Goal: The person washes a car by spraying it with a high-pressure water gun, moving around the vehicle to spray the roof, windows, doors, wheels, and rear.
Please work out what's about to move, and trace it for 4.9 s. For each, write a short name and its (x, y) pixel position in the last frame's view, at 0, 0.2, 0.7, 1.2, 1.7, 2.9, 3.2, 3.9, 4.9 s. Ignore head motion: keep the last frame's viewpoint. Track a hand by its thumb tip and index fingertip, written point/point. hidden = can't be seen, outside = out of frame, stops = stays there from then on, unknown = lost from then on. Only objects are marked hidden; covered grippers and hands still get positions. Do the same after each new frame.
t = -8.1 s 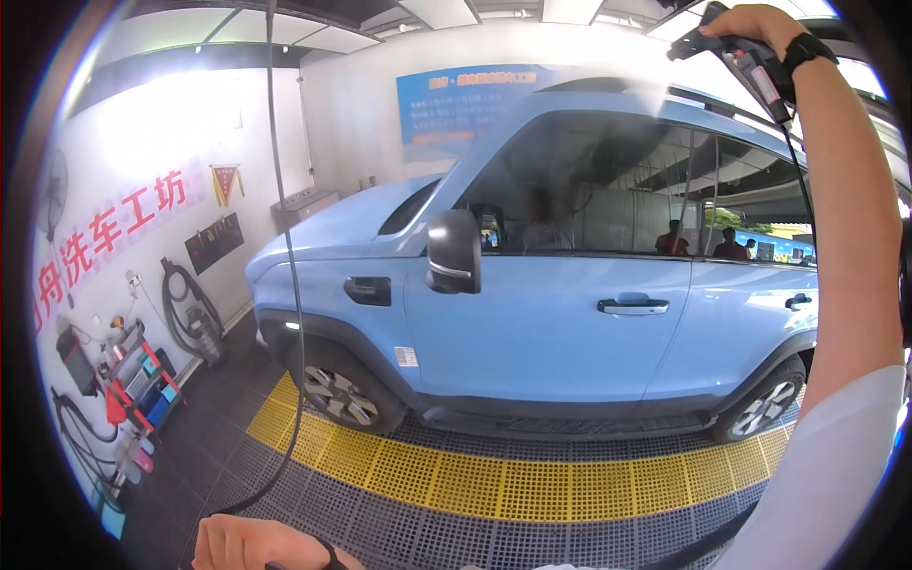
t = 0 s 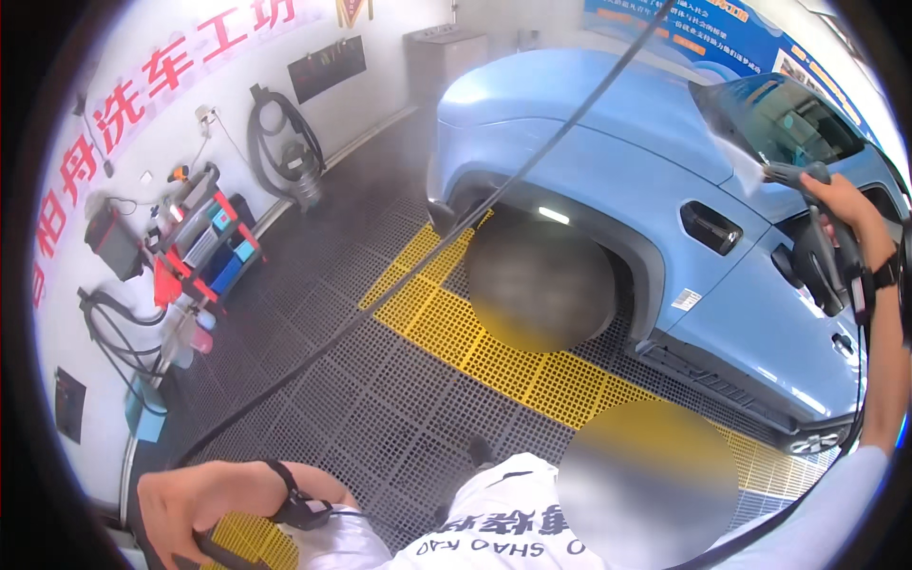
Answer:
high-pressure water gun: (815, 182) (730, 223) (837, 366) (713, 490) (658, 523) (784, 500) hidden hidden hidden
black pressure hose: (214, 435) outside hidden hidden hidden hidden hidden hidden hidden
right hand: (770, 166)/(769, 171) (739, 245)/(743, 244) (830, 373)/(833, 384) (716, 497)/(708, 501) (657, 535)/(653, 533) (786, 504)/(782, 503) unknown

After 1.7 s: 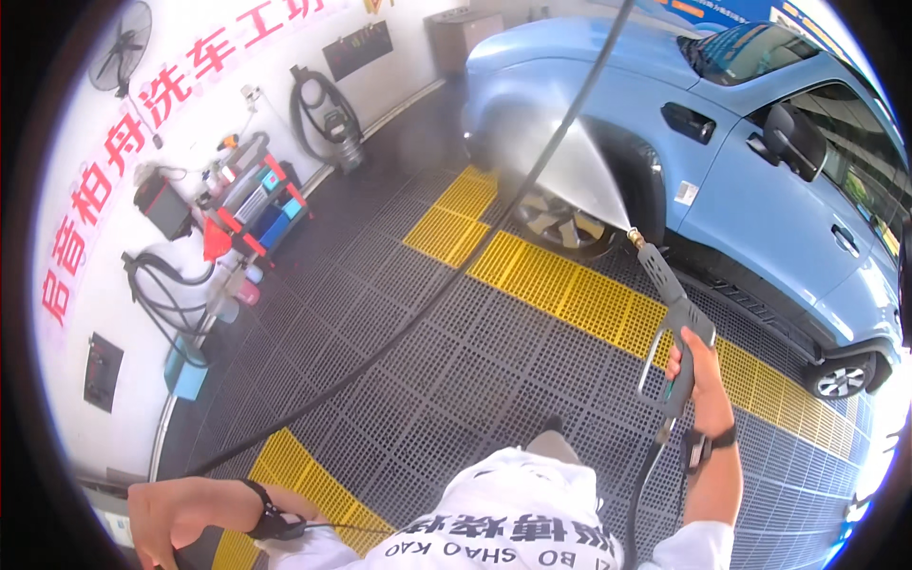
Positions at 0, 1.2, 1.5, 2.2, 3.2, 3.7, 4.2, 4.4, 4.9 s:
high-pressure water gun: (684, 316) (807, 343) (905, 290) hidden hidden hidden hidden hidden (881, 406)
black pressure hose: (228, 455) outside hidden hidden hidden hidden hidden hidden hidden
right hand: (685, 327)/(682, 335) (810, 346)/(807, 351) (902, 304)/(895, 315) unknown

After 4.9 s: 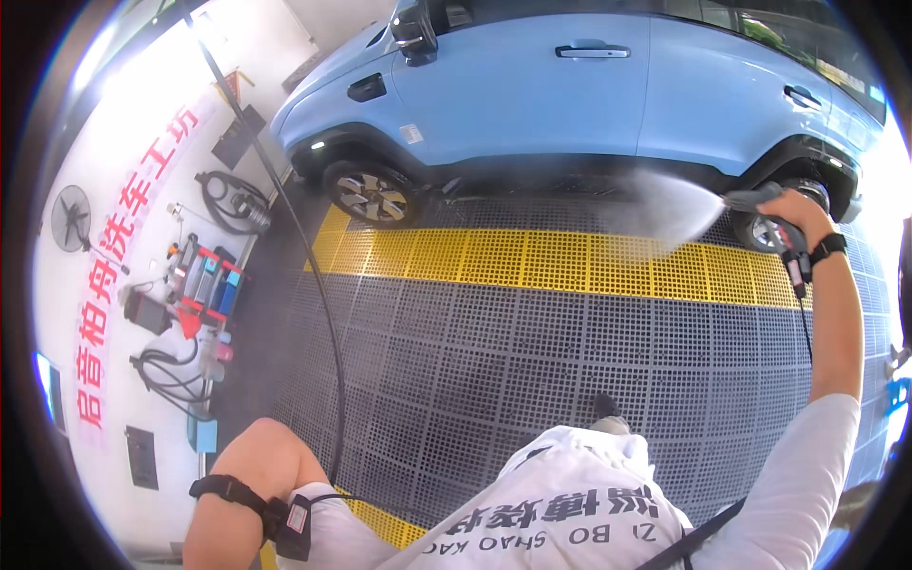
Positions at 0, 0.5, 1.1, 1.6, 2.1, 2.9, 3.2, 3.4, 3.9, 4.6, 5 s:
high-pressure water gun: (767, 199) (812, 247) (725, 274) (590, 249) (596, 228) (781, 252) (813, 284) (843, 290) (896, 255) hidden hidden
black pressure hose: (341, 420) (490, 372) (385, 494) (275, 499) (284, 482) (443, 385) (600, 393) (657, 398) (862, 392) hidden hidden
right hand: (768, 210)/(774, 217) (809, 249)/(811, 267) (723, 276)/(721, 283) (592, 253)/(596, 261) (597, 235)/(605, 244) (786, 251)/(785, 263) (816, 285)/(814, 296) (842, 295)/(839, 304) (896, 256)/(894, 270) unknown

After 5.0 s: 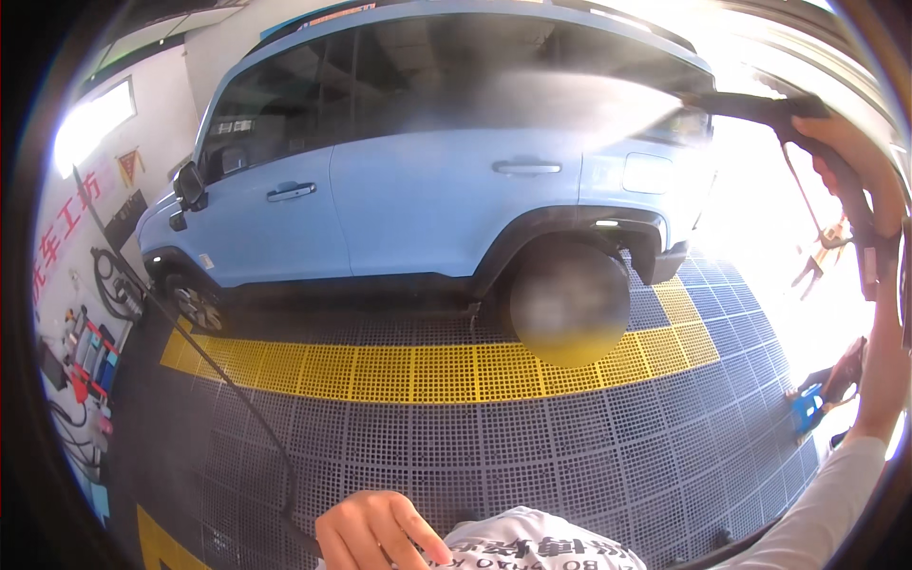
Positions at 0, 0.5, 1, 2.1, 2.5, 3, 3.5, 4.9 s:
high-pressure water gun: (798, 114) (795, 213) (774, 292) (742, 348) (756, 322) (783, 300) (817, 167) (759, 114)
black pressure hose: (288, 506) (437, 442) (675, 471) (812, 541) (839, 480) (834, 431) (860, 312) (820, 198)
left hand: outside (526, 561)/(536, 554) (796, 445)/(760, 457) (858, 473)/(841, 482) (882, 415)/(870, 419) (852, 444)/(851, 419) (855, 349)/(850, 357) (827, 224)/(825, 227)
right hand: (804, 128)/(810, 133) (793, 214)/(799, 219) (775, 297)/(775, 305) (747, 352)/(743, 352) (760, 328)/(756, 328) (783, 305)/(782, 307) (815, 170)/(813, 177) (760, 113)/(757, 113)

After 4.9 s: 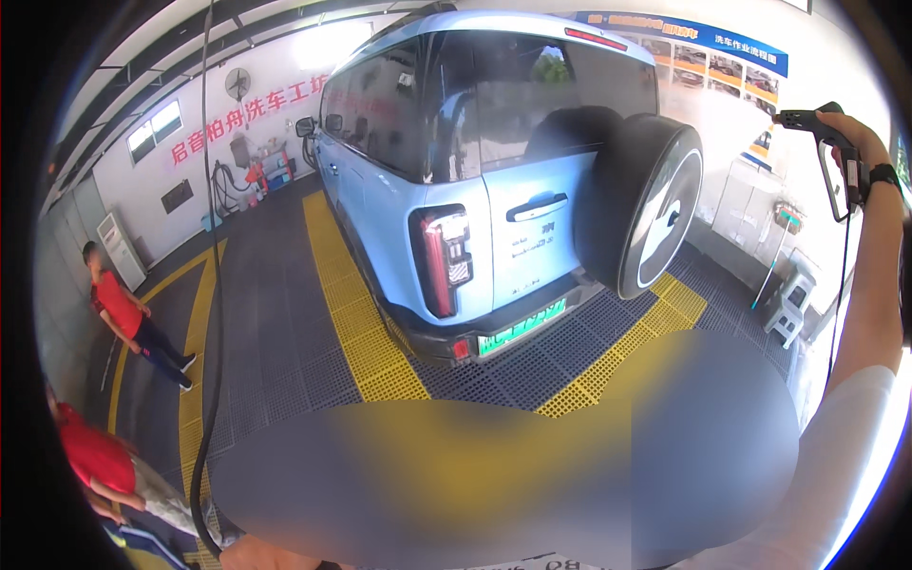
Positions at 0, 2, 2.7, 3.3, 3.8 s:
high-pressure water gun: (824, 123) (783, 341) (701, 434) (696, 430) (767, 384)
black pressure hose: (197, 499) hidden hidden outside outside
right hand: (816, 107)/(821, 121) (779, 352)/(779, 355) (705, 448)/(703, 449) (693, 444)/(692, 447) (765, 395)/(763, 396)

